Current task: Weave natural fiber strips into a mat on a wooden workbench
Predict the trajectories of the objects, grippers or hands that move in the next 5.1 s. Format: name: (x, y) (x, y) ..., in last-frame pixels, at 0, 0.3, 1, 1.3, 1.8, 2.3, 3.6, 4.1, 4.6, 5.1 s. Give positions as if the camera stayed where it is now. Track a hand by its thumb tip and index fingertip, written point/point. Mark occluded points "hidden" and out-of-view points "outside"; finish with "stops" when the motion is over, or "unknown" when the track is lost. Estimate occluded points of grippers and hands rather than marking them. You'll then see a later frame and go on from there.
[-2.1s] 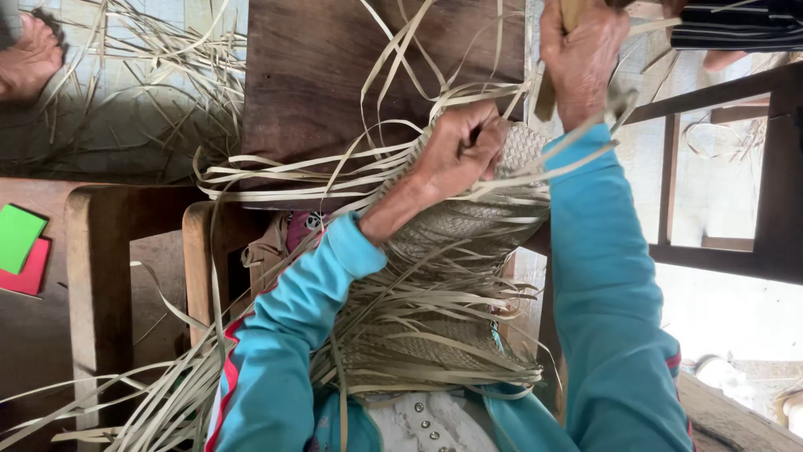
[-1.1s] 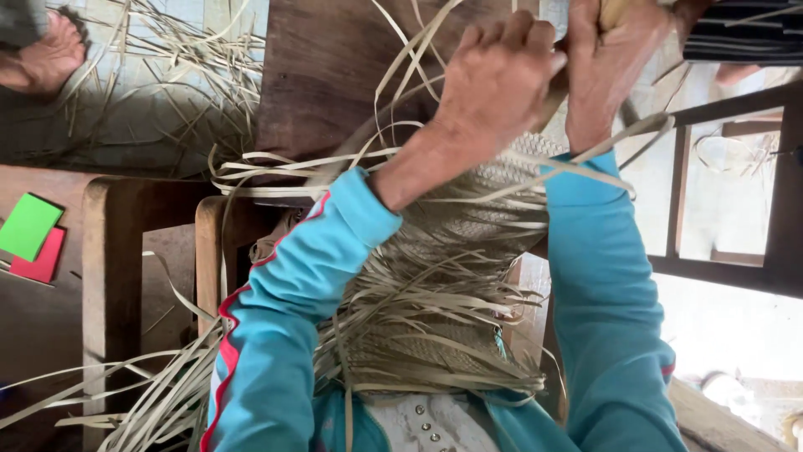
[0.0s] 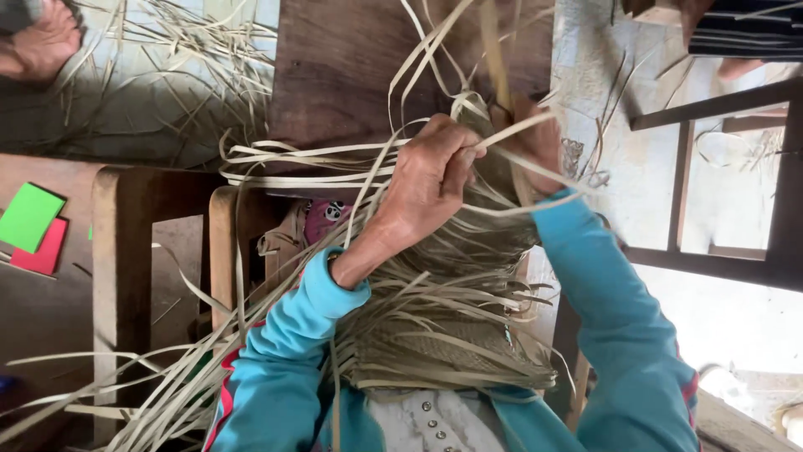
flat bamboo scraper stick: (503, 98) (484, 105) (476, 192) stops
long pale fiber strip: (496, 138) (492, 154) (478, 333) (478, 348) (471, 346) (469, 346) (466, 335) stops
left hand: (467, 149)/(483, 152) (462, 171)/(476, 169) (463, 341)/(476, 336) (469, 352)/(479, 347) (463, 346)/(470, 342) (459, 346)/(463, 346) (446, 330)/(447, 337) (453, 332)/(456, 342) (454, 337)/(450, 340) (455, 334)/(457, 343)
right hand: (497, 106)/(507, 112) (495, 181)/(503, 148) (492, 348)/(490, 327) (481, 354)/(479, 342) (468, 351)/(470, 343) (471, 351)/(468, 345) (468, 342)/(470, 337) (472, 337)/(475, 335) (475, 341)/(471, 340) (472, 340)/(472, 342)

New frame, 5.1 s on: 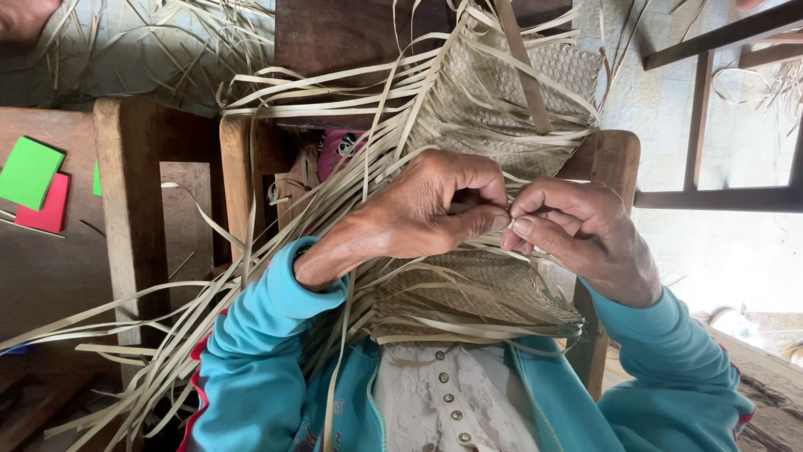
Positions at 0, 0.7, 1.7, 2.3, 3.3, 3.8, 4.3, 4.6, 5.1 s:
left hand: (499, 219)/(502, 227) (509, 225)/(511, 230) (508, 223)/(507, 232) (508, 219)/(511, 227) (515, 218)/(507, 222) (507, 208)/(502, 215) (500, 213)/(497, 218) (494, 212)/(494, 220) (491, 213)/(492, 221)
right hand: (516, 227)/(514, 233) (519, 232)/(517, 234) (513, 236)/(514, 241) (508, 231)/(508, 228) (518, 223)/(516, 228) (512, 223)/(515, 224) (509, 218)/(503, 219) (506, 219)/(500, 223) (508, 222)/(506, 227)

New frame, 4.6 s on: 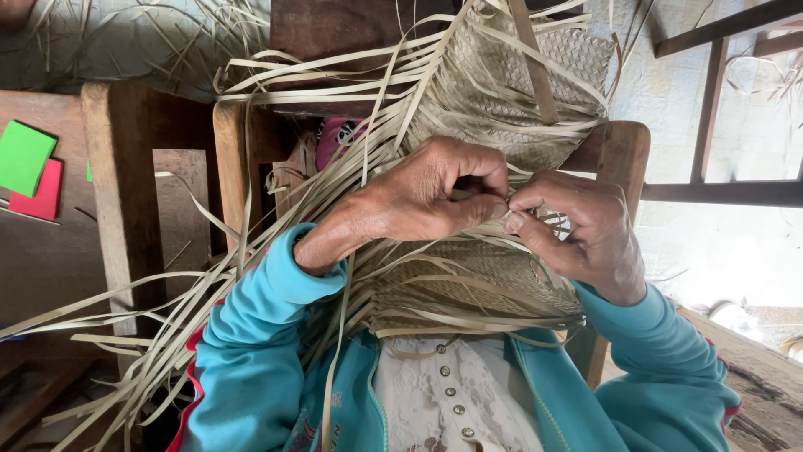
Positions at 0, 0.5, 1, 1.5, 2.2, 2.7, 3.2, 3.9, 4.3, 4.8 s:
long pale fiber strip: (507, 213) (505, 215) (503, 217) (508, 215) (515, 201) (517, 209) (514, 210) (521, 174) (521, 174) (510, 171)
left hand: (499, 207)/(498, 215) (495, 208)/(496, 217) (495, 207)/(496, 216) (501, 211)/(501, 220) (511, 203)/(509, 209) (517, 213)/(512, 216) (513, 213)/(505, 217) (501, 160)/(489, 139) (505, 184)/(506, 172) (502, 175)/(496, 174)
right hand: (511, 214)/(504, 218) (512, 217)/(510, 222) (505, 220)/(505, 228) (509, 218)/(508, 225) (524, 205)/(516, 207) (519, 217)/(517, 219) (516, 220)/(515, 222) (526, 174)/(523, 181) (533, 177)/(528, 179) (526, 180)/(513, 183)

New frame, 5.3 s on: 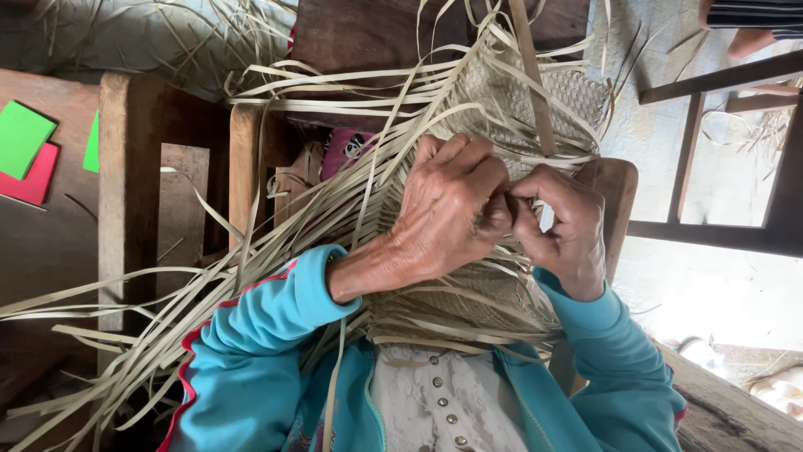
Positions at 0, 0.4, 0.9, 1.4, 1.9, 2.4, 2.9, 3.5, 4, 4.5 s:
long pale fiber strip: (508, 193) (525, 195) (528, 188) (517, 183) (514, 183) (514, 183) (512, 183) (520, 186) stops
left hand: (493, 199)/(489, 194) (503, 194)/(509, 200) (512, 193)/(519, 192) (508, 190)/(510, 188) (505, 189)/(507, 187) (506, 190)/(504, 191) (503, 184)/(502, 192) (503, 184)/(508, 197) (507, 188)/(513, 198) (518, 186)/(513, 198)
right hand: (518, 197)/(512, 206) (530, 193)/(529, 203) (531, 175)/(525, 187) (526, 186)/(522, 194) (523, 188)/(519, 198) (518, 191)/(517, 198) (517, 188)/(516, 198) (525, 191)/(521, 197) (527, 196)/(526, 193) (530, 194)/(529, 198)

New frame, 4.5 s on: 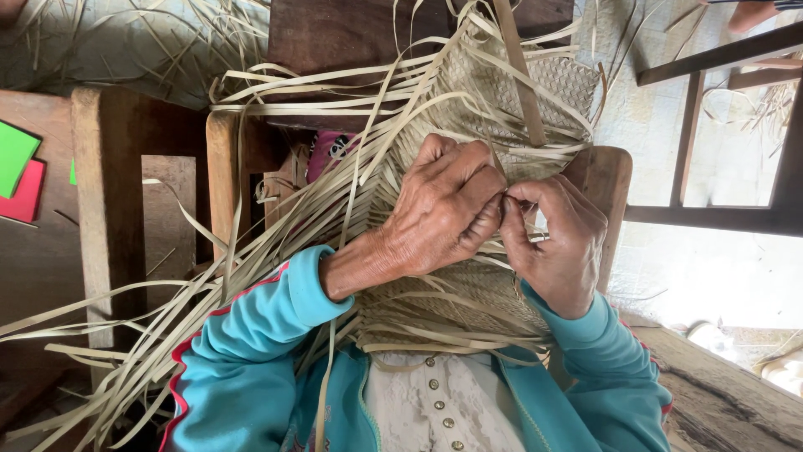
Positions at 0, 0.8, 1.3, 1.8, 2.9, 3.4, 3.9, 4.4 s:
long pale fiber strip: (504, 188) (504, 187) (507, 186) (507, 193) (495, 194) (496, 195) (507, 180) (499, 172)
left hand: (496, 187)/(493, 198) (493, 188)/(486, 200) (492, 185)/(499, 188) (502, 179)/(505, 181) (488, 185)/(486, 192) (492, 184)/(494, 192) (498, 183)/(502, 176) (492, 176)/(498, 169)
right hand: (514, 192)/(513, 197) (513, 194)/(510, 194) (516, 185)/(513, 182) (507, 194)/(510, 192) (492, 205)/(498, 211) (494, 201)/(501, 206) (516, 178)/(516, 184) (511, 172)/(505, 177)

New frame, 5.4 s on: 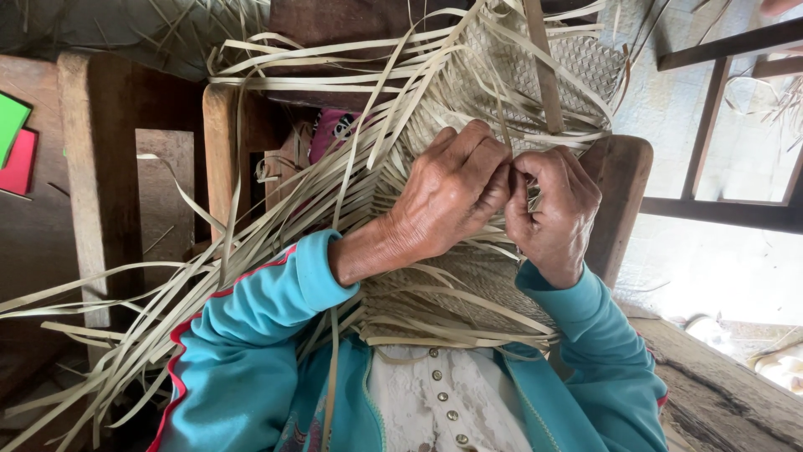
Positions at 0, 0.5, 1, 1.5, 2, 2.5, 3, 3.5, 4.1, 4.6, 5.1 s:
long pale fiber strip: (512, 159) (509, 167) (519, 167) (515, 167) (514, 174) (516, 172) (514, 169) (516, 175) (516, 172) (519, 174) (526, 166)
left hand: (505, 163)/(508, 165) (496, 162)/(502, 167) (505, 161)/(513, 168) (504, 164)/(503, 170) (498, 166)/(502, 172) (503, 167)/(504, 173) (500, 175)/(495, 178) (503, 172)/(505, 176) (504, 162)/(508, 166) (527, 182)/(521, 163) (508, 165)/(516, 161)
right hand: (522, 165)/(515, 171) (519, 164)/(516, 171) (525, 167)/(526, 170) (524, 165)/(522, 173) (525, 182)/(521, 184) (522, 171)/(526, 166) (523, 168)/(522, 172) (524, 177)/(520, 180) (522, 175)/(522, 176) (547, 172)/(542, 174) (543, 165)/(545, 159)

